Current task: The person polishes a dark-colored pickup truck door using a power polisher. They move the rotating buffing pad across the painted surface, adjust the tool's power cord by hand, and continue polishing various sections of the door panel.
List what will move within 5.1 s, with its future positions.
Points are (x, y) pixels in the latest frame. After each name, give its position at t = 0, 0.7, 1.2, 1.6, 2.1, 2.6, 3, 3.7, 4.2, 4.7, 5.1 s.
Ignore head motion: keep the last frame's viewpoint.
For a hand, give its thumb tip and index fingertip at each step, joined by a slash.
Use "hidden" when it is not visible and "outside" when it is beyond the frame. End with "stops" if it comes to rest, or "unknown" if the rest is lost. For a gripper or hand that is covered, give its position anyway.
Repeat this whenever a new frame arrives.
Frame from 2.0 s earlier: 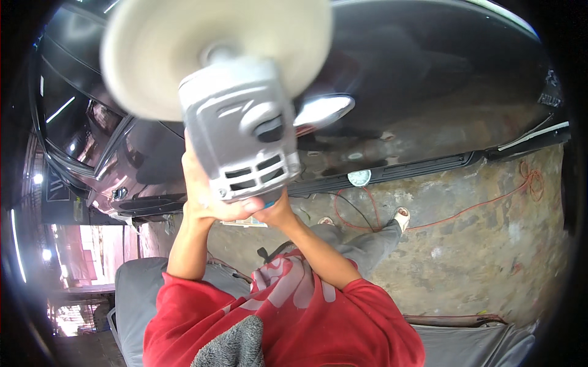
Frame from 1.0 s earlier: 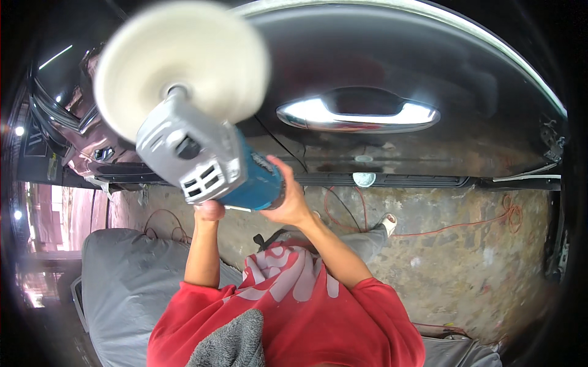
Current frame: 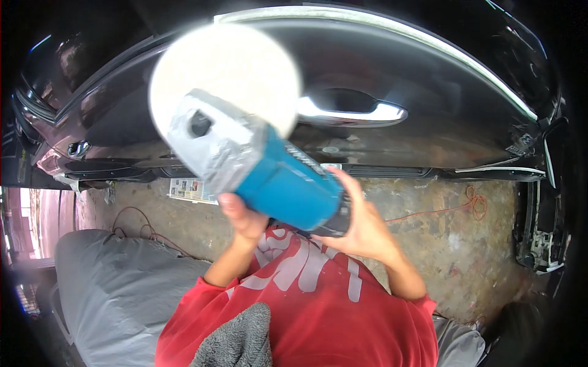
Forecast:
blue Makita power polisher with white pad: (239, 147) (358, 143) (400, 135) (312, 141) (155, 159) (164, 143) (152, 154) (220, 97) (181, 100) (268, 50) (173, 108)
black polisher power cord: hidden hidden hidden hidden (289, 183) (276, 181) (281, 180) (361, 191) (362, 185) (355, 176) (317, 178)
left hand: (222, 197)/(233, 144) (387, 198)/(364, 147) (433, 199)/(397, 140) (313, 185)/(290, 136) (150, 198)/(154, 164) (165, 192)/(168, 152) (152, 192)/(153, 154) (236, 177)/(219, 123) (196, 181)/(185, 136) (273, 164)/(235, 87) (158, 177)/(145, 121)
right hand: (319, 240)/(334, 168) (400, 244)/(429, 179) (414, 257)/(443, 197) (361, 243)/(384, 175) (226, 206)/(219, 159) (229, 201)/(238, 153) (224, 196)/(221, 151) (247, 186)/(280, 135) (226, 184)/(255, 134) (257, 173)/(305, 125) (234, 184)/(260, 132)

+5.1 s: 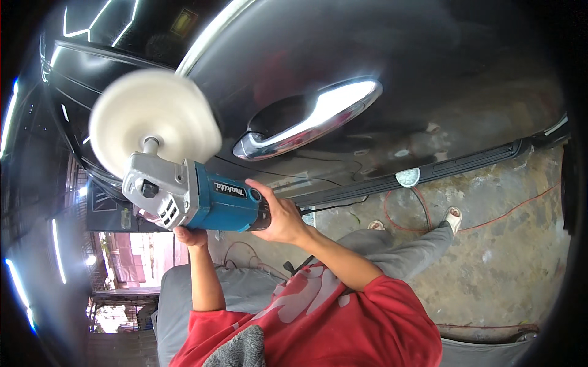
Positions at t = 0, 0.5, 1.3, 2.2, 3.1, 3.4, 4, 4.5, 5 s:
blue Makita power polisher with white pad: (175, 182) (213, 95) (183, 170) (198, 161) (262, 133) (197, 124) (271, 118) (237, 127) (183, 148)
black polisher power cord: (345, 205) (388, 197) (359, 201) (338, 205) (409, 193) (382, 196) (411, 195) (378, 198) (347, 199)
left hand: (175, 229)/(171, 190) (193, 214)/(184, 146) (182, 229)/(179, 188) (217, 233)/(201, 190) (245, 237)/(184, 152) (229, 232)/(169, 156) (279, 245)/(220, 126) unknown
right hand: (250, 226)/(254, 176) (291, 214)/(327, 144) (268, 225)/(272, 169) (248, 238)/(270, 180) (224, 233)/(242, 172) (224, 227)/(246, 165) (233, 223)/(245, 180) (221, 222)/(243, 167) (214, 221)/(237, 167)

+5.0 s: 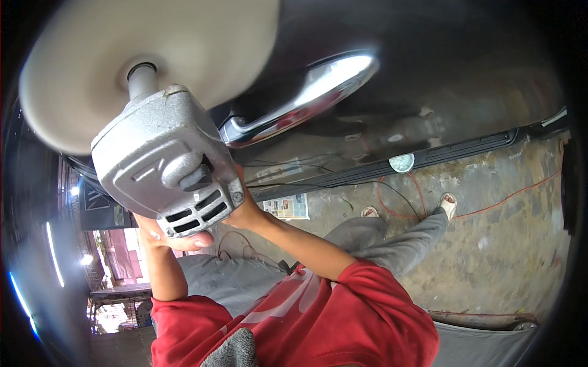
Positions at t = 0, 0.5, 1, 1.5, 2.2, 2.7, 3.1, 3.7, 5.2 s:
blue Makita power polisher with white pad: (164, 138) (160, 170) (160, 154) (161, 179) (174, 184) (164, 185) (175, 192) (177, 175) (180, 162)
black polisher power cord: (340, 185) (322, 185) (326, 183) (313, 186) (310, 184) (303, 186) (304, 187) (303, 187) (318, 187)
right hand: (200, 213)/(221, 155) (202, 221)/(214, 173) (202, 219)/(221, 165) (213, 219)/(218, 174) (215, 214)/(218, 177) (216, 215)/(219, 173) (223, 227)/(228, 180) (223, 221)/(230, 172) (250, 219)/(259, 165)

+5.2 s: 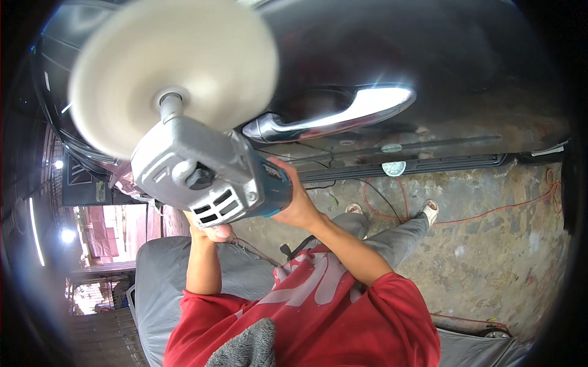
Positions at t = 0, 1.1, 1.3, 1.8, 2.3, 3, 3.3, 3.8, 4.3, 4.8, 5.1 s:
blue Makita power polisher with white pad: (195, 147) (220, 126) (194, 148) (196, 161) (200, 152) (176, 152) (208, 150) (176, 168) (199, 143) (177, 167) (189, 150)
black polisher power cord: (331, 185) (375, 190) (328, 186) (318, 180) (320, 181) (325, 181) (325, 180) (313, 188) (326, 183) (313, 188) (319, 186)
left hand: (218, 235)/(206, 182) (242, 230)/(229, 164) (213, 230)/(206, 180) (193, 232)/(191, 187) (193, 230)/(191, 184) (187, 226)/(188, 182) (201, 230)/(200, 184) (194, 228)/(188, 193) (211, 234)/(216, 185) (184, 227)/(188, 191) (205, 227)/(198, 181)
right hand: (259, 209)/(274, 158) (280, 209)/(301, 151) (265, 213)/(278, 158) (232, 211)/(246, 164) (233, 205)/(251, 159) (232, 207)/(247, 157) (236, 207)/(257, 159) (243, 211)/(249, 163) (263, 210)/(283, 157) (248, 210)/(252, 164) (258, 211)/(273, 159)

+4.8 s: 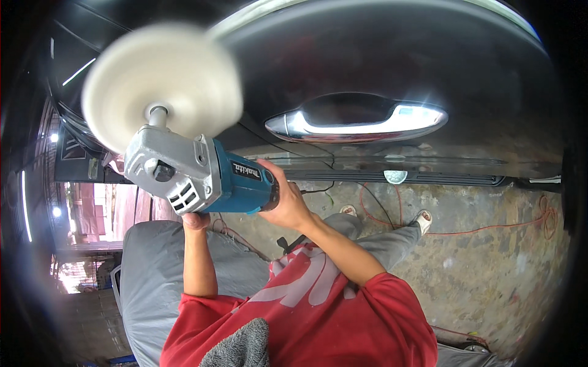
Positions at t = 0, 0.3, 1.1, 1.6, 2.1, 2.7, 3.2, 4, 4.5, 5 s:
blue Makita power polisher with white pad: (184, 154) (201, 137) (184, 146) (212, 119) (184, 138) (199, 133) (230, 130) (185, 146) (205, 135) (189, 153)
black polisher power cord: (323, 190) (334, 189) (338, 193) (349, 186) (343, 190) (357, 186) (357, 187) (333, 191) (338, 197) (321, 194)
left hand: (185, 218)/(192, 180) (213, 223)/(206, 171) (196, 220)/(194, 173) (209, 227)/(210, 167) (189, 224)/(186, 172) (204, 230)/(199, 173) (217, 226)/(212, 169) (188, 206)/(183, 168) (214, 210)/(198, 160) (199, 215)/(194, 173)
right hand: (254, 205)/(265, 159) (267, 208)/(289, 157) (256, 209)/(271, 159) (264, 207)/(295, 154) (254, 205)/(278, 154) (254, 205)/(283, 152) (254, 203)/(287, 153) (246, 200)/(265, 154) (268, 205)/(291, 155) (255, 206)/(268, 160)

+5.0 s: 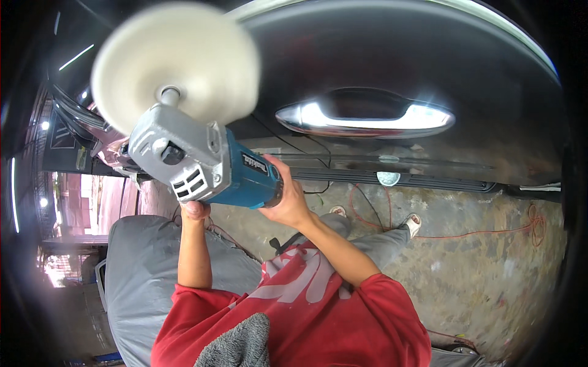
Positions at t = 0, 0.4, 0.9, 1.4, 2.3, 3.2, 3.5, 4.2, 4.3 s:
blue Makita power polisher with white pad: (188, 142) (178, 156) (202, 131) (179, 154) (204, 122) (270, 84) (222, 108) (278, 84) (254, 85)
black polisher power cord: (322, 191) (311, 189) (325, 190) (314, 188) (345, 189) (383, 192) (370, 196) (373, 188) (376, 188)
left hand: (196, 208)/(192, 164) (172, 205)/(172, 167) (196, 207)/(198, 157) (169, 202)/(171, 163) (193, 210)/(194, 157) (278, 223)/(254, 134) (208, 212)/(212, 147) (277, 217)/(252, 130) (265, 216)/(232, 129)
right hand: (255, 201)/(271, 154) (245, 199)/(252, 156) (264, 201)/(287, 152) (248, 195)/(255, 154) (273, 200)/(301, 149) (296, 207)/(343, 149) (284, 206)/(322, 149) (271, 199)/(323, 142) (272, 196)/(318, 139)

